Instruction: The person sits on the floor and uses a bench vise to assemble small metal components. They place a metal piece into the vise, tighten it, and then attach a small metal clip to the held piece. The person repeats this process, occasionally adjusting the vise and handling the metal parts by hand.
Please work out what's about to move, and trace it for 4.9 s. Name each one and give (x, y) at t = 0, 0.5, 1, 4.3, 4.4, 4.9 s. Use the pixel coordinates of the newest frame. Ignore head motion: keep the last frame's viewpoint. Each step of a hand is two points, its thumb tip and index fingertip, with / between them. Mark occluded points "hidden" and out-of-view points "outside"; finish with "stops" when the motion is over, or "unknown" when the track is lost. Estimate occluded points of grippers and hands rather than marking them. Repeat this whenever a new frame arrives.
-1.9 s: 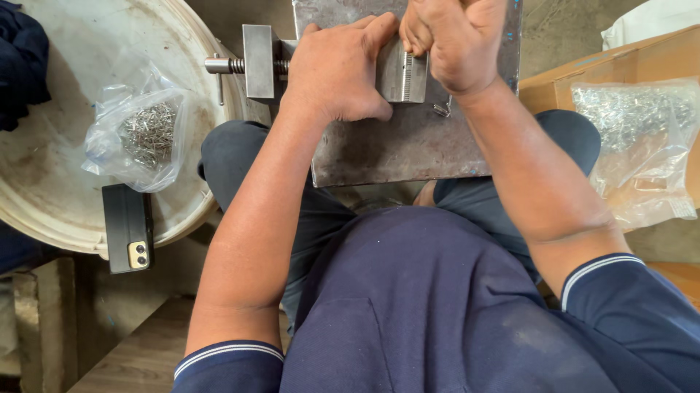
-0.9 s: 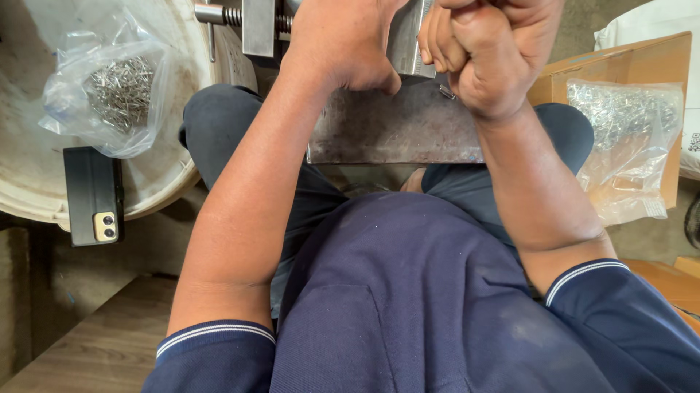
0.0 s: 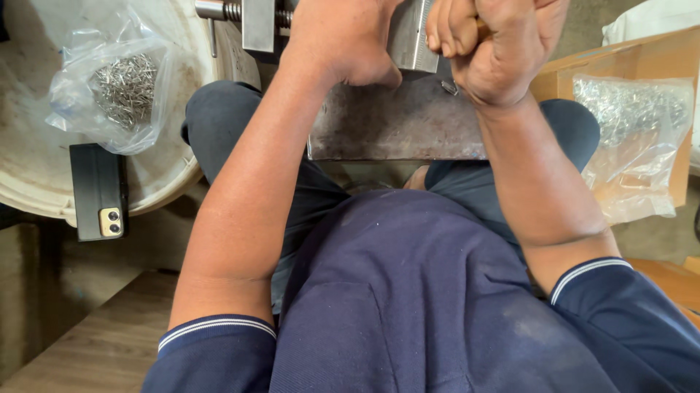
steel bench vise: (330, 28) (330, 28) (330, 28) (339, 32) (359, 24) (350, 24)
brass bar: (481, 24) (500, 28) (504, 32) hidden outside outside
bunch of small metal pins: (419, 37) (419, 37) (419, 37) (414, 35) (436, 25) (434, 27)
left hand: (389, 82)/(392, 11) (401, 84)/outside outside outside unknown
right hand: outside/(468, 42) outside/(522, 22) (537, 13)/(530, 16) outside outside unknown

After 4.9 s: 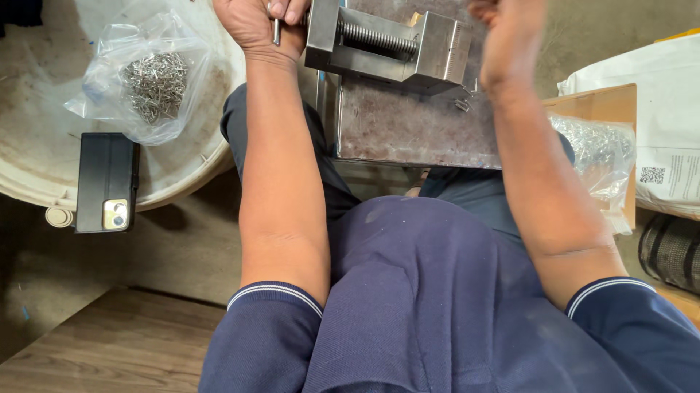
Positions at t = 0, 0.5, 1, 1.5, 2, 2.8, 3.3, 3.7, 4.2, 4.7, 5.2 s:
steel bench vise: (379, 47) (378, 41) (387, 42) (385, 40) (387, 43) (387, 42) (388, 42) (405, 42) (390, 49) (381, 62) (389, 58)
bunch of small metal pins: (447, 57) (450, 56) (453, 55) (458, 51) (458, 51) (458, 51) (458, 51) (458, 51) (451, 56) (423, 102) (424, 106)

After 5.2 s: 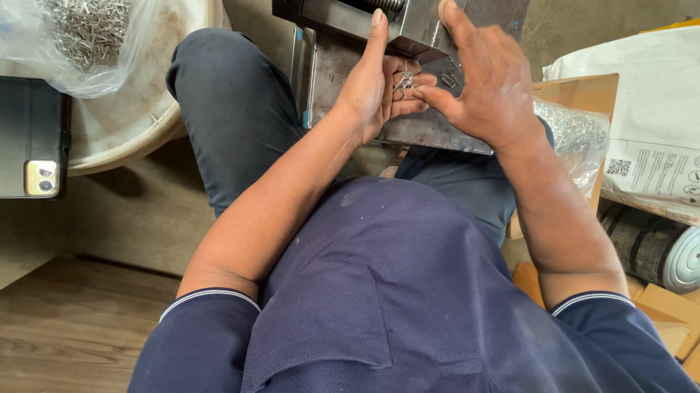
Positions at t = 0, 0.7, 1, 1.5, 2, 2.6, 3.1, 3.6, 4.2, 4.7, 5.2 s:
left hand: (371, 12)/(424, 69) (374, 12)/(425, 69) (373, 16)/(429, 64) (375, 15)/(430, 60) (378, 13)/(431, 57) (382, 15)/(433, 66) (388, 11)/(433, 70) (389, 12)/(434, 73) (388, 14)/(435, 73) (388, 16)/(436, 73) (389, 19)/(440, 70)
right hand: (418, 97)/(454, 8) (427, 97)/(441, 33) (426, 102)/(442, 41) (428, 108)/(443, 42) (423, 101)/(444, 41) (426, 83)/(454, 16) (432, 83)/(465, 20) (454, 36)/(467, 38) (440, 47)/(462, 47) (441, 66)/(457, 31) (438, 72)/(464, 17)

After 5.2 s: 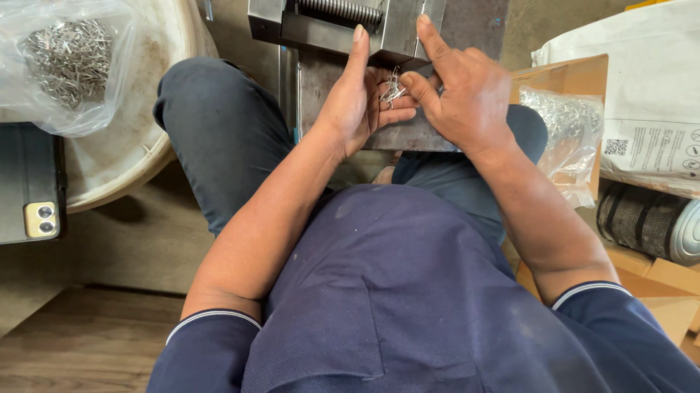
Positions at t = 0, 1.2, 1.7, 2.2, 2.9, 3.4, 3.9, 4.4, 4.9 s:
bunch of small metal pins: (392, 91) (391, 91) (389, 91) (388, 92) (389, 90) (384, 96) (385, 98) (389, 103) (384, 113)
left hand: (356, 32)/(413, 75) (359, 27)/(409, 79) (357, 28)/(408, 80) (350, 32)/(407, 79) (350, 28)/(404, 79) (383, 71)/(397, 82) (389, 71)/(393, 83) (394, 77)/(396, 91) (390, 88)/(393, 97)
right hand: (410, 77)/(428, 24) (433, 36)/(440, 33) (442, 37)/(432, 29) (440, 33)/(431, 4) (442, 104)/(435, 78) (443, 126)/(442, 112) (436, 128)/(438, 116) (441, 127)/(444, 116) (431, 110)/(430, 98)

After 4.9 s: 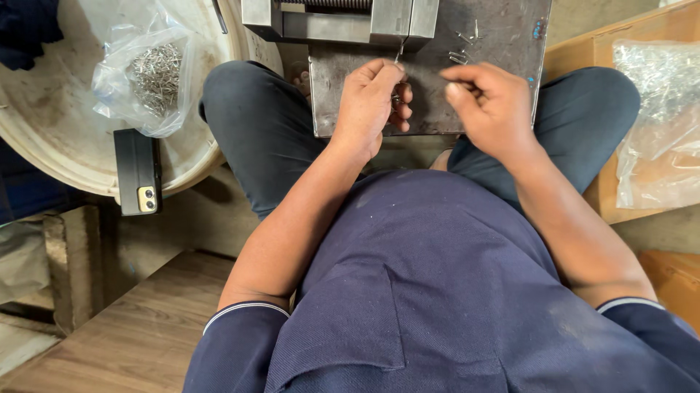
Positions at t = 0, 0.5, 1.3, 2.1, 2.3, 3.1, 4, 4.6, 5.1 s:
steel bench vise: (339, 9) (339, 9) (339, 9) (339, 9) (339, 9) outside outside outside outside
bunch of small metal pins: (395, 98) (354, 124) (180, 101) hidden hidden hidden hidden hidden hidden
small bent metal pin: hidden hidden hidden hidden hidden (541, 2) outside (533, 2) outside
left hand: (399, 71)/(404, 80) (355, 100)/(363, 111) (173, 90)/(180, 95) (113, 58)/(142, 63) (122, 72)/(145, 96) outside outside outside outside
right hand: (450, 87)/(449, 74) (397, 59)/(412, 60) (311, 80)/(327, 74) (237, 87)/(225, 78) (386, 88)/(375, 75) (567, 52)/(559, 46) (529, 18)/(534, 10) (539, 2)/(544, 4) (551, 2)/outside

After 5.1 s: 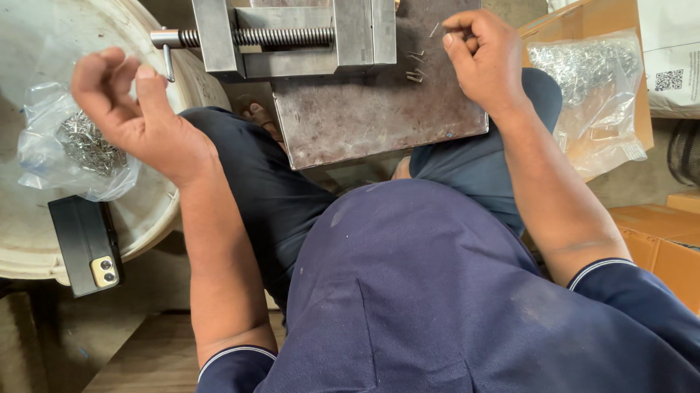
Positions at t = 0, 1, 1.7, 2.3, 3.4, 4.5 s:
small bent metal pin: (435, 29) (389, 118) (382, 30) hidden hidden hidden
small bent metal pin: (417, 56) (417, 56) (419, 58) (420, 60) (391, 104) hidden
left hand: (146, 73)/(99, 58) (379, 117)/(386, 134) (367, 109)/(379, 100) (359, 108)/(371, 99) (386, 115)/(389, 121) (377, 115)/(378, 94)
right hand: (451, 37)/(450, 24) (396, 122)/(397, 113) (395, 29)/(395, 28) (434, 63)/(434, 57) (398, 99)/(398, 96) (437, 22)/(434, 16)

